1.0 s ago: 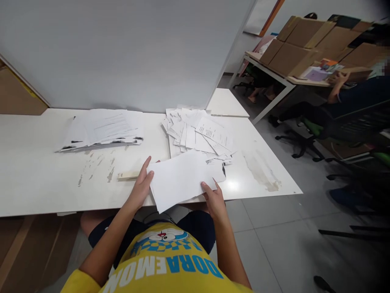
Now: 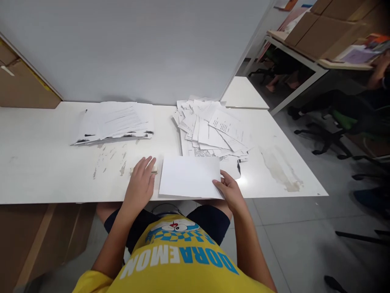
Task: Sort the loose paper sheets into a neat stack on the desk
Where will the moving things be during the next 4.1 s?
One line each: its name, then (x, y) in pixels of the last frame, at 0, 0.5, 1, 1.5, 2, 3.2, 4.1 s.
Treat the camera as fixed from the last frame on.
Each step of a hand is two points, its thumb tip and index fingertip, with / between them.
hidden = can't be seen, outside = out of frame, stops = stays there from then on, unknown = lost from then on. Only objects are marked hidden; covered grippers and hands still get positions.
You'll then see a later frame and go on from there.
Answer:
blank white paper sheets: (190, 177) (183, 180) (186, 179) (187, 178) (180, 178) (195, 121) (120, 115)
left hand: (153, 175)/(156, 158) (144, 180)/(149, 165) (146, 180)/(151, 165) (147, 180)/(151, 165) (146, 179)/(150, 165) (146, 171)/(147, 161) (145, 169)/(146, 160)
right hand: (212, 179)/(213, 171) (204, 183)/(205, 173) (208, 181)/(208, 171) (209, 180)/(209, 171) (202, 178)/(201, 170) (212, 142)/(219, 134) (215, 126)/(220, 116)

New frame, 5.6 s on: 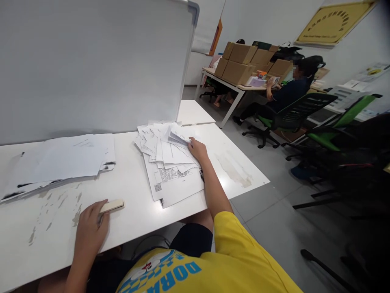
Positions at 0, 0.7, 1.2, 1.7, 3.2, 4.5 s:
paper sheets with text columns: (182, 136) (162, 208) (166, 209) (160, 221) (150, 215) hidden
left hand: (106, 212)/(108, 201) (142, 203)/(145, 193) (141, 226)/(139, 212) (139, 236)/(135, 225) (112, 226)/(119, 203) (105, 228)/(110, 208)
right hand: (189, 144)/(188, 139) (180, 223)/(172, 206) (188, 202)/(193, 185) (193, 206)/(193, 204) (178, 207)/(179, 197) unknown

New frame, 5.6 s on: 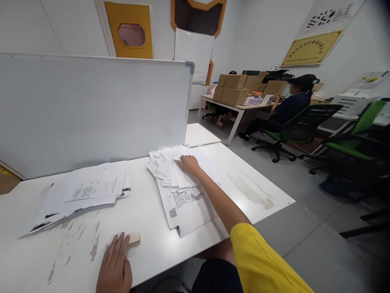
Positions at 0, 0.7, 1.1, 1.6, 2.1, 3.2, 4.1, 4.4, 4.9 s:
white paper sheets with blank backs: (192, 158) (183, 158) (190, 184) (198, 238) (187, 235) (177, 247) (178, 248) (176, 246) (170, 245)
right hand: (178, 161)/(181, 161) (197, 160)/(193, 158) (217, 180)/(220, 179) (217, 199)/(210, 201) (209, 203)/(194, 201) (199, 244)/(195, 230) (200, 243)/(196, 232) (198, 242)/(193, 230) (193, 239)/(188, 228)

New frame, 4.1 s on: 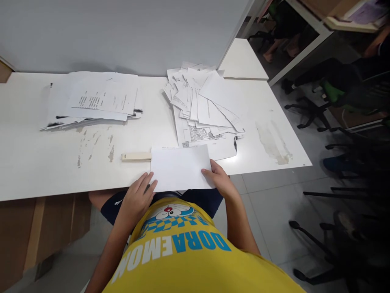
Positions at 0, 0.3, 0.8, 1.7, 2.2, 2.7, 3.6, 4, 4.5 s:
white paper sheets with blank backs: (181, 168) (179, 167) (174, 165) (195, 161) (174, 134) (74, 92) (98, 90) stops
paper sheets with faint printed form: hidden hidden hidden (229, 87) (229, 87) (221, 92) (209, 107) (211, 132) (279, 139)
left hand: (152, 192)/(158, 181) (151, 193)/(157, 181) (145, 167)/(151, 156) (157, 167)/(145, 146) (146, 144)/(136, 130) (80, 112)/(65, 105) unknown
right hand: (202, 169)/(199, 161) (200, 169)/(197, 160) (196, 166)/(192, 157) (228, 158)/(221, 149) (204, 136)/(198, 127) (218, 107)/(225, 101) (215, 126)/(209, 124) (218, 153)/(213, 149) (264, 159)/(263, 158)

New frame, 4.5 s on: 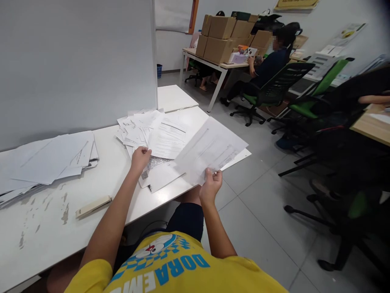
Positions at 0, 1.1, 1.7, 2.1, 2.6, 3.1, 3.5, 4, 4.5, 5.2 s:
paper sheets with faint printed form: (208, 151) (160, 180) (152, 199) (152, 200) (155, 201) (141, 199) (139, 203) (137, 200) (137, 202) (129, 174)
left hand: (151, 151)/(149, 152) (149, 194)/(146, 188) (131, 218)/(132, 211) (133, 213)/(132, 202) (132, 213)/(134, 207) (102, 219)/(99, 206) (104, 220)/(100, 206) (102, 222)/(102, 205) (95, 220)/(104, 205) (99, 221)/(96, 205)
right hand: (208, 169)/(209, 168) (179, 194)/(177, 191) (172, 186)/(174, 184) (175, 190)/(176, 184) (178, 190)/(179, 188) (164, 193)/(163, 190) (162, 194)/(162, 191) (161, 193)/(159, 190) (162, 194)/(160, 191) (155, 177)/(155, 171)

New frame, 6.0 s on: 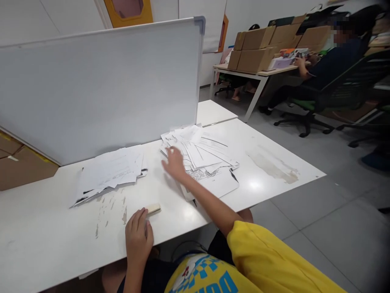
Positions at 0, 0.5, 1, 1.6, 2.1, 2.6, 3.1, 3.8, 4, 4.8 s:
paper forms with dark stripe: (210, 142) (212, 141) (216, 141) (225, 135) (193, 178) (205, 191) (204, 176) (189, 205) (191, 204) (179, 210)
single printed form sheet: hidden hidden hidden hidden hidden (192, 164) (176, 161) (203, 178) stops
left hand: (147, 222)/(149, 208) (146, 220)/(148, 208) (147, 219)/(148, 205) (147, 219)/(147, 205) (180, 192)/(185, 188) (191, 181)/(189, 187) (162, 177)/(162, 179) (174, 212)/(179, 212) (177, 219)/(175, 216) (160, 223)/(137, 211)
right hand: (163, 160)/(166, 148) (216, 151)/(219, 148) (216, 152)/(222, 149) (231, 147)/(231, 152) (203, 198)/(202, 200) (222, 205)/(215, 202) (220, 191)/(213, 188) (196, 240)/(191, 219) (210, 210)/(210, 195) (206, 212)/(207, 195)

